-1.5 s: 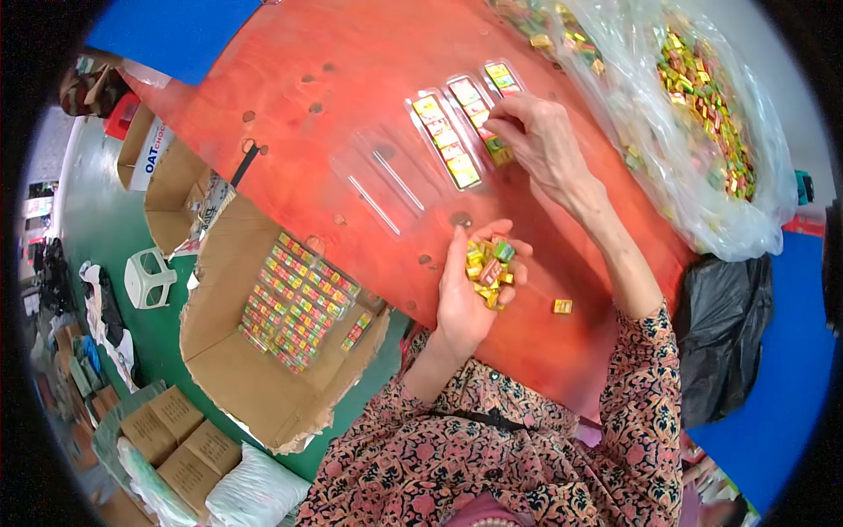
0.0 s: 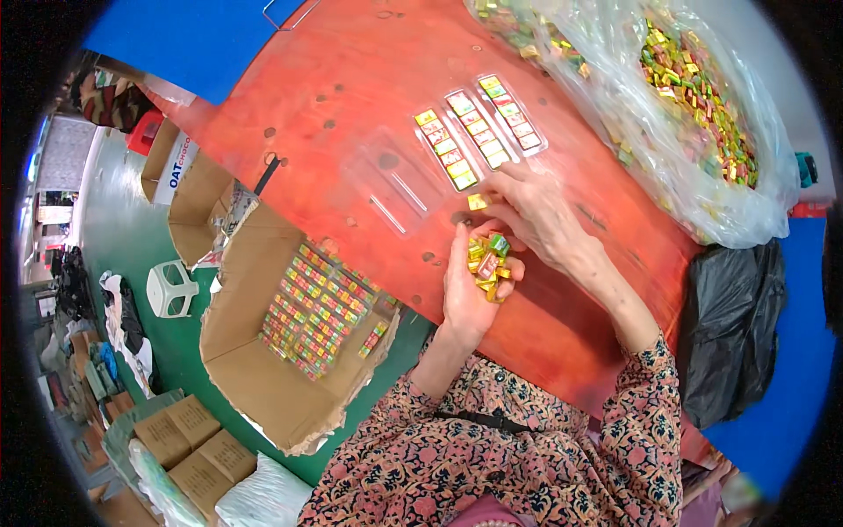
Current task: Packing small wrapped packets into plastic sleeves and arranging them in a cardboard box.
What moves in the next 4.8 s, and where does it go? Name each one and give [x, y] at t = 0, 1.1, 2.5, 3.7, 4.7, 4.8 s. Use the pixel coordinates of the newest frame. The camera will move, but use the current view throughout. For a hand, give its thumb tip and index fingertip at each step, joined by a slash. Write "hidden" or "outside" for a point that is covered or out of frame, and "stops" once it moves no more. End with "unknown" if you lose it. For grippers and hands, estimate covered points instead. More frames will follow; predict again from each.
handful of small wrapped packets: [489, 263] [398, 270] [462, 262] stops
yellow wrapped packet: [477, 202] [399, 174] stops
green wrapped packet: [499, 245] [413, 254] [477, 256] [472, 253] stops
left hand: [455, 228]/[497, 222] [363, 240]/[405, 221] [446, 227]/[473, 224] [442, 228]/[463, 226] stops
right hand: [494, 206]/[491, 191] [418, 182]/[409, 166] [704, 126]/[705, 118] [694, 94]/[693, 92] [690, 157]/[691, 145] [689, 162]/[689, 150]

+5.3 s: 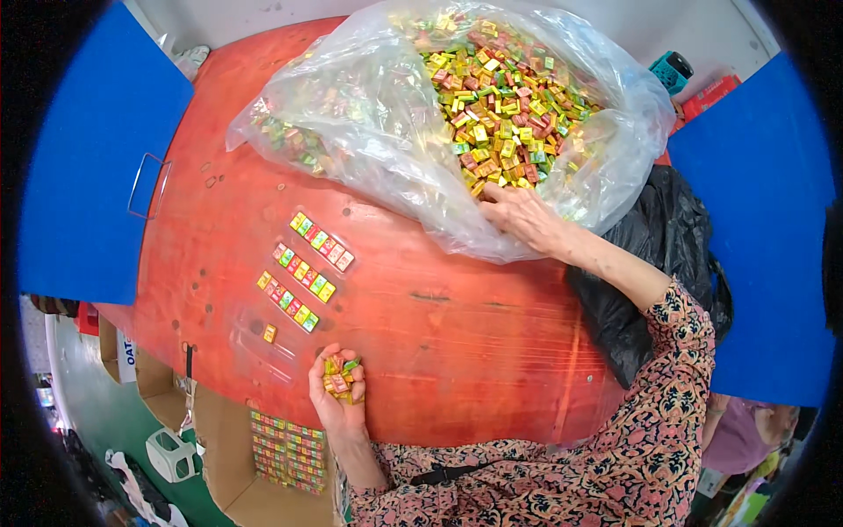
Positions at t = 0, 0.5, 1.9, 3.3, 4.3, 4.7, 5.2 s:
handful of small wrapped packets: [341, 378] [365, 368] [348, 393] stops
large clear bag of packets: [468, 129] [459, 115] stops
red wrapped packet: hidden [517, 161] [245, 341] stops
pink wrapped packet: hidden hidden [330, 386] [326, 385] [326, 383] [315, 392] [251, 314]
green wrapped packet: [352, 365] [379, 355] [357, 376] stops
left hand: [316, 360]/[332, 346] [345, 344]/[361, 333] [319, 376]/[334, 362] stops
right hand: [498, 222]/[490, 216] [510, 173]/[503, 164] [270, 322]/[270, 317] [292, 327]/[287, 322] [284, 340]/[284, 333] [315, 389]/[314, 381] [256, 302]/[259, 299]

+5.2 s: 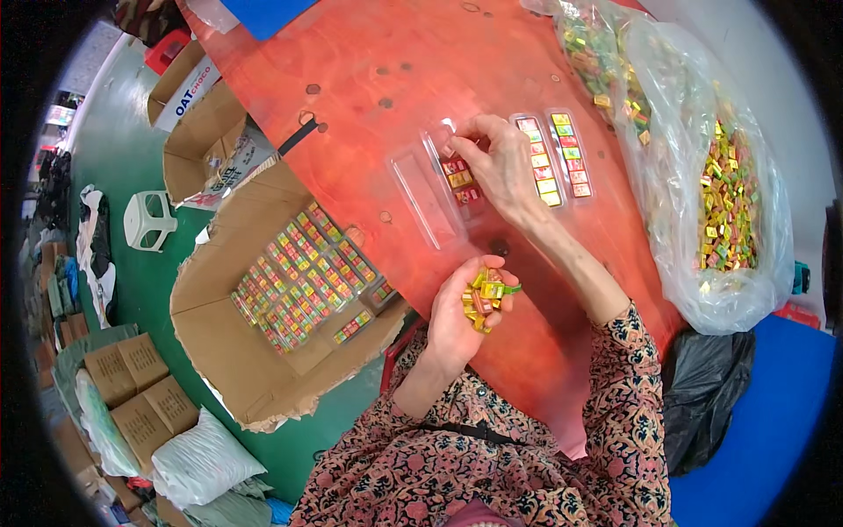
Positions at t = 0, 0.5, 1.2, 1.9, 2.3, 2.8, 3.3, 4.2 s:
yellow wrapped packet: hidden hidden [470, 282] [429, 140] [433, 145] stops
left hand: [467, 263]/[495, 261] [462, 259]/[494, 261] [447, 256]/[488, 264] [456, 262]/[497, 262] [456, 262]/[497, 262] [447, 259]/[493, 259] stops
right hand: [460, 144]/[461, 144] [468, 162]/[475, 159] [476, 282]/[479, 266] [446, 144]/[447, 134] [446, 137]/[439, 128] [478, 179]/[475, 170] [496, 286]/[493, 276] [458, 144]/[457, 139]

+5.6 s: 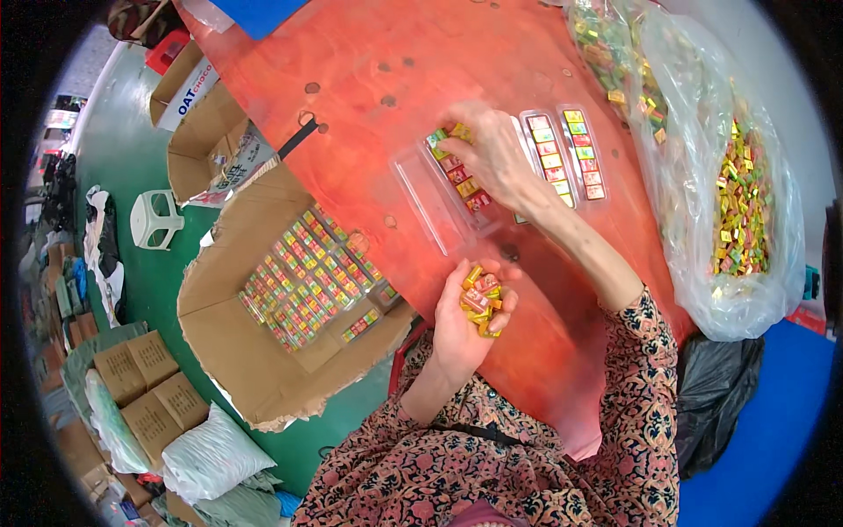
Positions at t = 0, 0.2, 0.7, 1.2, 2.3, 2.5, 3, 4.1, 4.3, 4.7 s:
yellow wrapped packet: [441, 152] [441, 152] [441, 152] [445, 156] [442, 135] stops
green wrapped packet: [437, 138] [436, 135] [446, 138] [454, 149] [451, 145] stops
yellow wrapped packet: [460, 132] [460, 130] [470, 131] [466, 143] hidden hidden hidden hidden [521, 213] [519, 262]
right hand: [445, 139]/[444, 123] [445, 138]/[444, 124] [459, 140]/[456, 125] [466, 153]/[460, 140] [465, 147]/[465, 138] [464, 147]/[461, 136] [477, 139]/[470, 130] [491, 234]/[483, 217] [502, 226]/[500, 214] [500, 277]/[503, 270]

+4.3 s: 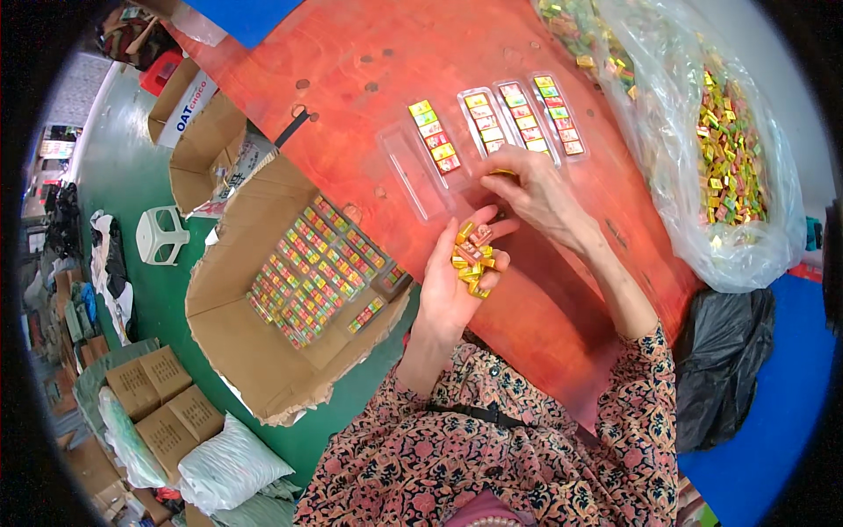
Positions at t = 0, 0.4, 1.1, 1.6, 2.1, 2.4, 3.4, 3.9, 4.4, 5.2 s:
handful of small wrapped packets: [473, 257] [472, 259] [476, 261] [463, 255] [477, 256] [473, 255] [457, 269] [461, 251] [457, 255] [468, 256]
yellow wrapped packet: [502, 171] [505, 217] hidden hidden [518, 285] [531, 270] [498, 194] [542, 228] hidden hidden
gold wrapped packet: hidden hidden hidden [480, 249] [500, 238] [513, 241] [521, 289] stops
gold wrapped packet: hidden hidden hidden [473, 282] [491, 280] [502, 270] [459, 206] [468, 232] [465, 235] [479, 232]
left hand: [449, 220]/[490, 210] [451, 221]/[485, 224] [450, 220]/[489, 227] [437, 222]/[471, 216] [450, 229]/[479, 219] [446, 229]/[475, 218] [447, 239]/[464, 231] [452, 227]/[467, 220] [450, 233]/[457, 219] [465, 233]/[471, 221]
right hand: [485, 184]/[482, 175] [487, 231]/[491, 227] [492, 233]/[483, 236] [529, 233]/[520, 233] [489, 290]/[508, 278] [503, 275]/[517, 267] [467, 199]/[478, 197] [515, 227]/[512, 215] [732, 193]/[733, 187] [710, 186]/[712, 180]

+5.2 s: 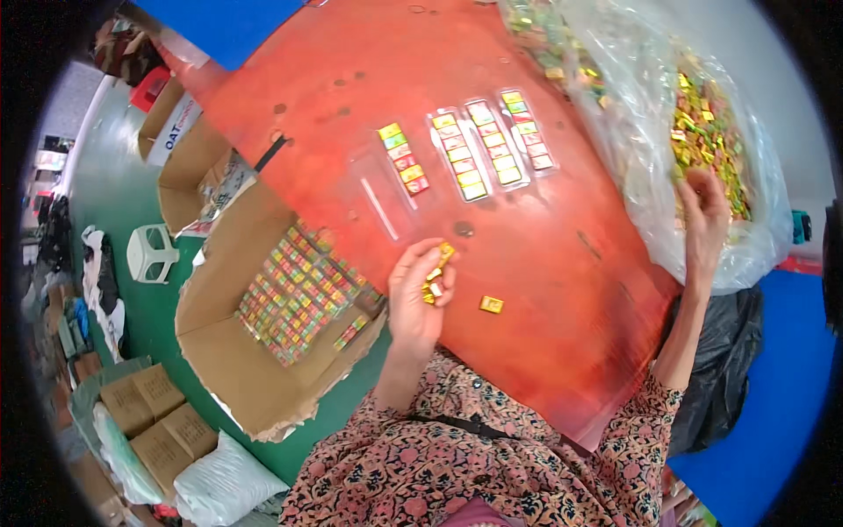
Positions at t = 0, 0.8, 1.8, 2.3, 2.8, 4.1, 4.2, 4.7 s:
handful of small wrapped packets: [436, 275] [432, 277] [432, 276] [432, 276] [430, 278] [332, 246] [332, 242] [336, 233]
gold wrapped packet: [445, 252] [445, 253] [443, 253] [443, 255] [441, 256] [335, 225] [335, 221] [341, 212]
green wrapped packet: [680, 173] [410, 194] stops
left hand: [431, 253]/[438, 241] [429, 254]/[437, 243] [425, 254]/[434, 245] [426, 254]/[436, 245] [425, 255]/[436, 247] [320, 226]/[330, 217] [322, 223]/[330, 213] [325, 213]/[334, 206]
right hand: [682, 187]/[683, 180] [437, 194]/[435, 184] [435, 178]/[432, 166] [426, 173]/[427, 160] [418, 174]/[430, 169] [442, 213]/[434, 203] [444, 199]/[431, 184] [430, 191]/[419, 176]

